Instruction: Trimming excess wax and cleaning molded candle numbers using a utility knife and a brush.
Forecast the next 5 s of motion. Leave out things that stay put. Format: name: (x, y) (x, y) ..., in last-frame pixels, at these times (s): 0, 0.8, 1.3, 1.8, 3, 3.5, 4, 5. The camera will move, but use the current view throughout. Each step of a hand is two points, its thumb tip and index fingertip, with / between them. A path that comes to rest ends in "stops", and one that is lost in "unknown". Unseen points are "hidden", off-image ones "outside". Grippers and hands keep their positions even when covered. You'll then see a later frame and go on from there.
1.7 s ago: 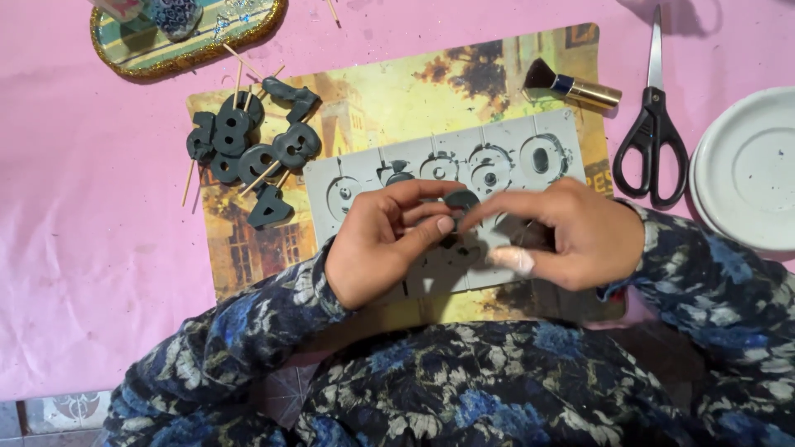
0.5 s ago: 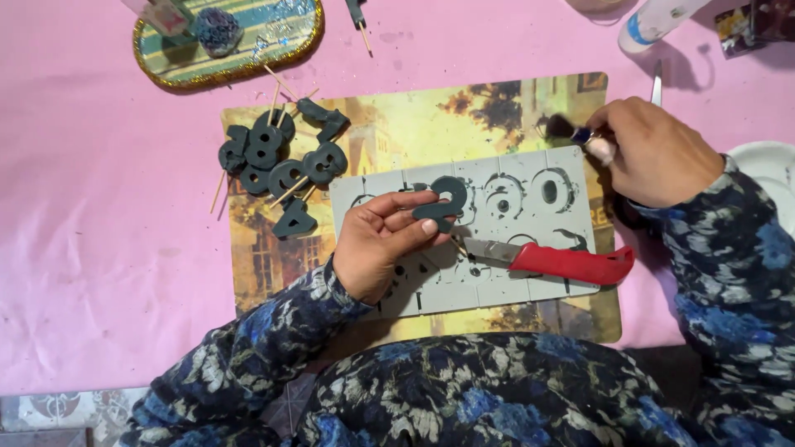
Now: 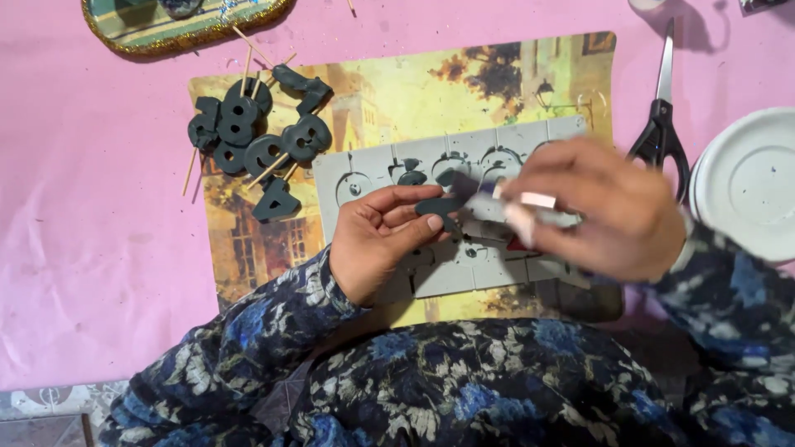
dark green number 2 candle: (445, 201) (450, 198) (446, 191) (430, 200) (422, 211) (428, 215) (426, 207) (434, 226)
gold-handled makeup brush: (509, 195) (490, 220) (494, 216) (495, 190) (487, 216) (486, 219) (505, 160) (548, 137)
left hand: (438, 226)/(439, 194) (439, 222)/(441, 192) (438, 222)/(433, 190) (434, 220)/(426, 198) (452, 250)/(437, 192) (457, 256)/(450, 190) (448, 241)/(438, 180) (430, 225)/(434, 214)
right hand: (512, 222)/(513, 192) (502, 233)/(485, 207) (503, 228)/(499, 204) (503, 194)/(500, 173) (505, 217)/(497, 193) (507, 223)/(508, 203) (516, 158)/(518, 147) (510, 261)/(515, 220)

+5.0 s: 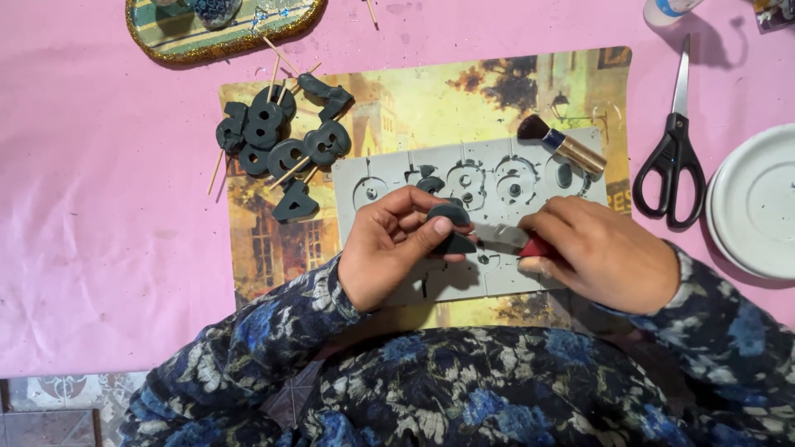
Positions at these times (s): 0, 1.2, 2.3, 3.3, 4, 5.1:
dark green number 2 candle: (450, 227) (458, 245) (437, 205) (397, 190) (386, 181) (442, 188)
red utility knife: (537, 246) (530, 225) (553, 228) (585, 208) stops
left hand: (446, 226)/(449, 216) (462, 237)/(466, 216) (432, 203)/(432, 182) (399, 185)/(405, 161) (392, 176)/(396, 155) (412, 183)/(435, 155)
right hand: (523, 266)/(529, 226) (507, 214)/(512, 246) (528, 222)/(523, 238) (467, 244)/(485, 241) (486, 228)/(502, 230) (493, 230)/(503, 227)

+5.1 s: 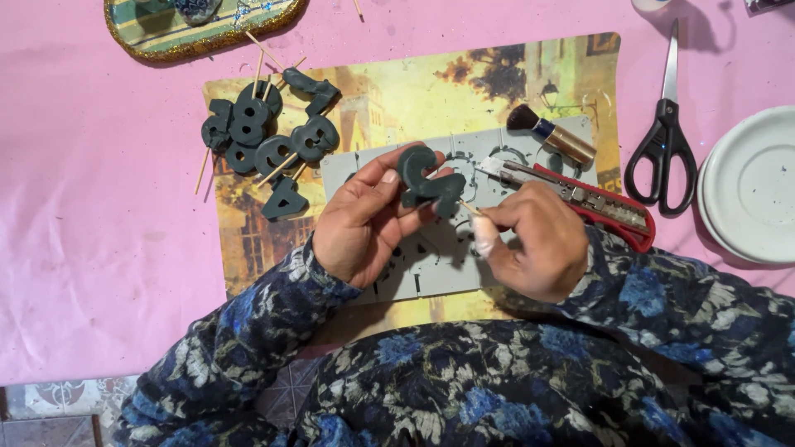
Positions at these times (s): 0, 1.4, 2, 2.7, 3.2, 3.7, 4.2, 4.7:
dark green number 2 candle: (427, 180) (426, 184) (434, 202) (446, 228) (449, 227) (419, 203) (409, 223) (426, 231)
left hand: (396, 175)/(420, 147) (427, 198)/(412, 162) (452, 238)/(429, 170) (448, 244)/(440, 201) (447, 240)/(447, 207) (409, 220)/(420, 180) (401, 239)/(410, 207) (416, 250)/(433, 209)
right hand: (480, 221)/(490, 218) (467, 219)/(468, 225) (454, 229)/(456, 230) (483, 227)/(479, 207) (478, 252)/(468, 224) (510, 190)/(503, 169) (575, 136)/(580, 99) outside

